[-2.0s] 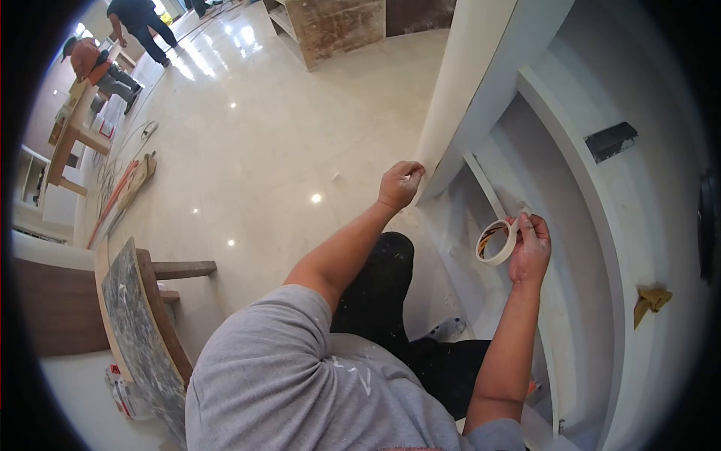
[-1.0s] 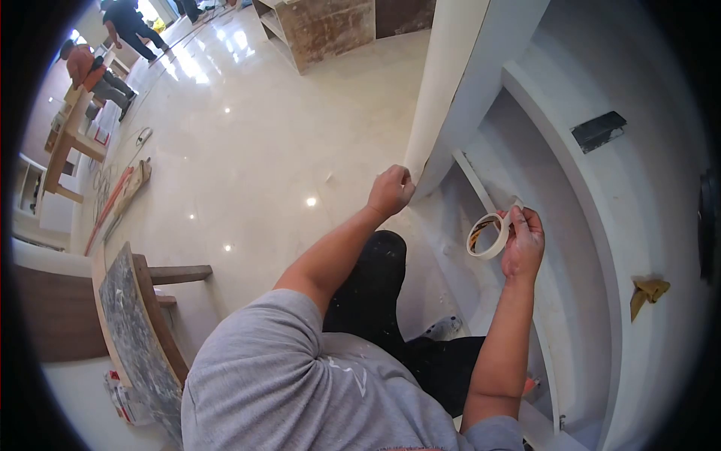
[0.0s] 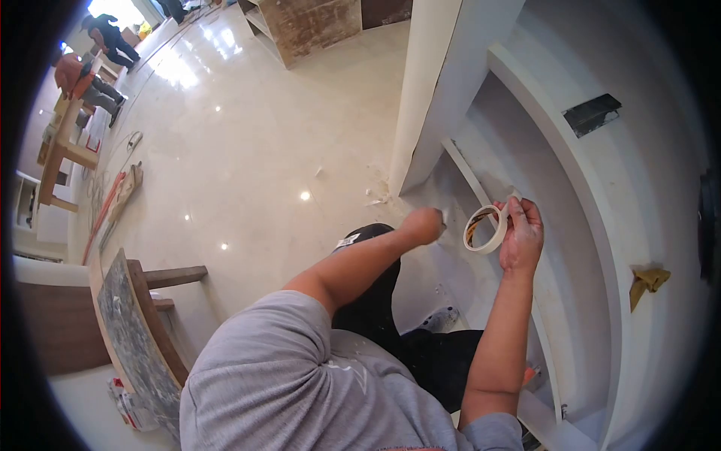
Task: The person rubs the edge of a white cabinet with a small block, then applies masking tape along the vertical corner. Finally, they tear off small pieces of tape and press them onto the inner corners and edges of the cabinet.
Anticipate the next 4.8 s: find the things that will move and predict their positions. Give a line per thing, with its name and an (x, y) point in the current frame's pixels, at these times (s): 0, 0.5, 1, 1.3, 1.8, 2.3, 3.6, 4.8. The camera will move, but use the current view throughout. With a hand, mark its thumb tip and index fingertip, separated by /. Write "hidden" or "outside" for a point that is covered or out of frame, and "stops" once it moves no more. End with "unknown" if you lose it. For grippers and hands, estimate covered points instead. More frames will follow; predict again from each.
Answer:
left hand: (439, 225)/(436, 221) (377, 177)/(375, 176) (398, 163)/(398, 160) (398, 164)/(398, 163) (400, 167)/(398, 162) (400, 164)/(398, 163) (402, 163)/(398, 163) (400, 175)/(393, 164)

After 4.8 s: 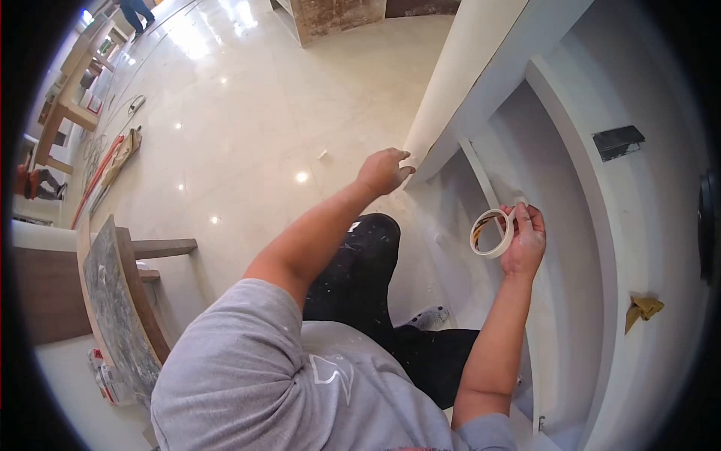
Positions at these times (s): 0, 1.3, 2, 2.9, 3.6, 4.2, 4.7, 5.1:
left hand: (413, 168)/(406, 156) (387, 191)/(374, 192) (383, 166)/(377, 166) (409, 162)/(408, 157) (408, 159)/(408, 158) (411, 160)/(409, 160) (453, 221)/(451, 217) (411, 208)/(408, 202)

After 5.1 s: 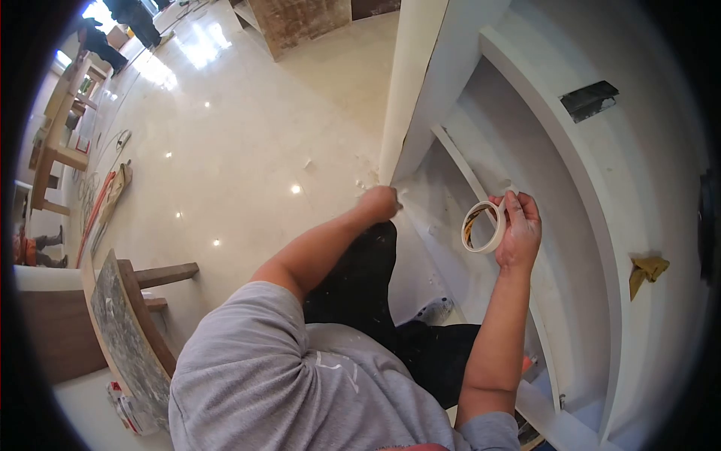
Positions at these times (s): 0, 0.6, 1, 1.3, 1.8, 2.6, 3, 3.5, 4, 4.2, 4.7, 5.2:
left hand: (398, 204)/(394, 198) (367, 161)/(360, 163) (363, 153)/(357, 157) (364, 159)/(358, 162) (380, 157)/(377, 153) (393, 162)/(392, 157) (391, 157)/(389, 154) (389, 163)/(385, 160) (390, 161)/(389, 158) (391, 156)/(389, 154) (392, 175)/(390, 173) (376, 190)/(376, 189)

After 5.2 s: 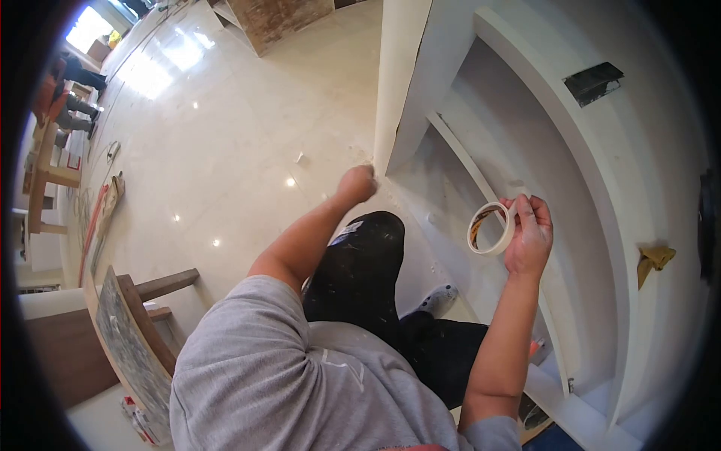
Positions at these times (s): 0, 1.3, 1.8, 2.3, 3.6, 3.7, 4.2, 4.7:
roll of masking tape: (491, 229) (479, 270) (480, 271) (482, 271) (489, 272) (489, 272) (479, 264) (479, 261)
left hand: (372, 182)/(372, 180) (377, 164)/(377, 164) (376, 168)/(374, 170) (379, 163)/(377, 163) (409, 178)/(410, 176) (424, 198)/(425, 196) (378, 208)/(369, 209) (378, 205)/(373, 200)
right hand: (523, 198)/(521, 196) (514, 249)/(517, 245) (512, 249)/(515, 245) (515, 249)/(517, 245) (523, 252)/(524, 248) (522, 251)/(523, 248) (514, 241)/(514, 237) (509, 226)/(508, 226)

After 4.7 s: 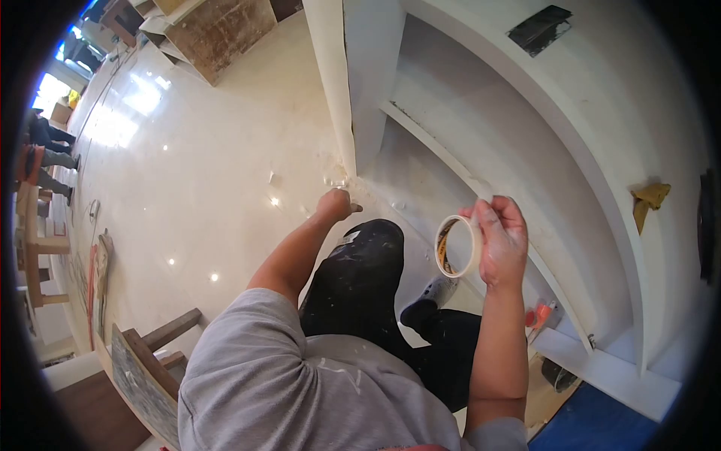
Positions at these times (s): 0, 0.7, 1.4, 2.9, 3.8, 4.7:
roll of masking tape: (457, 247) (456, 231) (456, 234) (396, 210) (352, 236) (329, 185)
left hand: (353, 208)/(347, 203) (357, 195)/(360, 176) (354, 200)/(354, 186) (309, 199)/(308, 203) (330, 169)/(340, 171) (343, 145)/(347, 149)
right hand: (482, 203)/(481, 203) (473, 186)/(474, 185) (476, 193)/(476, 194) (396, 167)/(397, 169) (349, 215)/(354, 206) (359, 156)/(368, 145)

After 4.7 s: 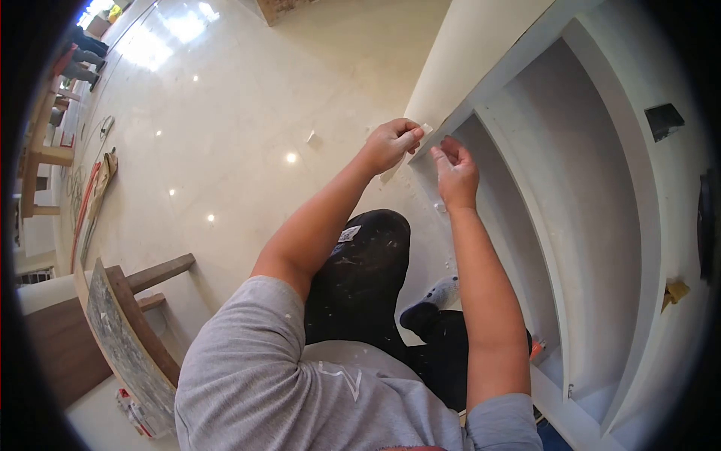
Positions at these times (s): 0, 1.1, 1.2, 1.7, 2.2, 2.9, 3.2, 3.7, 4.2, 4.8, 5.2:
roll of masking tape: (390, 169) (403, 168) (404, 168) (411, 166) (413, 166) (411, 167) (407, 169) stops
right hand: (433, 149)/(444, 140) (432, 144)/(443, 130) (432, 144)/(443, 130) (429, 146)/(443, 130) (431, 147)/(443, 131) (431, 147)/(443, 131) (432, 139)/(443, 131) (431, 131)/(443, 134) stops

